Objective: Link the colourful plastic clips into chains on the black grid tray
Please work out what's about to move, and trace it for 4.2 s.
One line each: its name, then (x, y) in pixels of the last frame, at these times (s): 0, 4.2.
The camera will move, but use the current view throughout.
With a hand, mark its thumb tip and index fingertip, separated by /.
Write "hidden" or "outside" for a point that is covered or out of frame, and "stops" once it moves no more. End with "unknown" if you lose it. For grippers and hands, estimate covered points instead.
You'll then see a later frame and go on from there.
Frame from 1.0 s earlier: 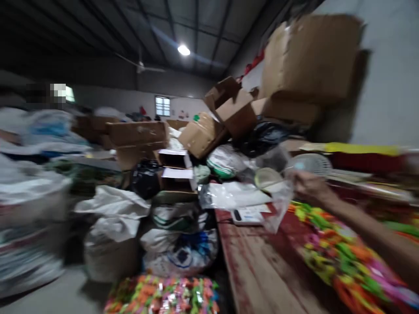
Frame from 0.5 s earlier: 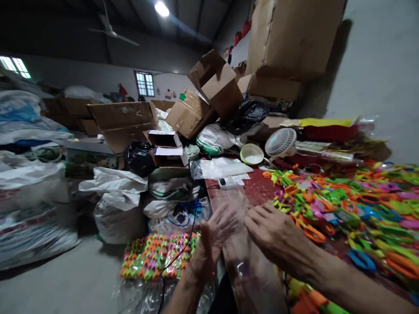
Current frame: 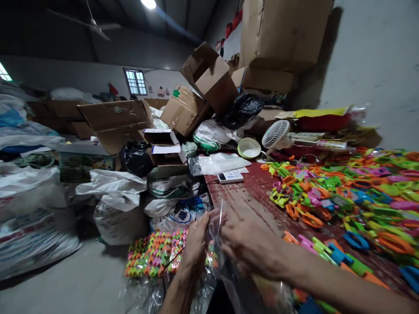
clear plastic bag: (232, 266) (305, 235)
sheet of linked colourful clips: (331, 270) (314, 304)
left hand: (215, 210)/(224, 211) (291, 219)/(278, 223)

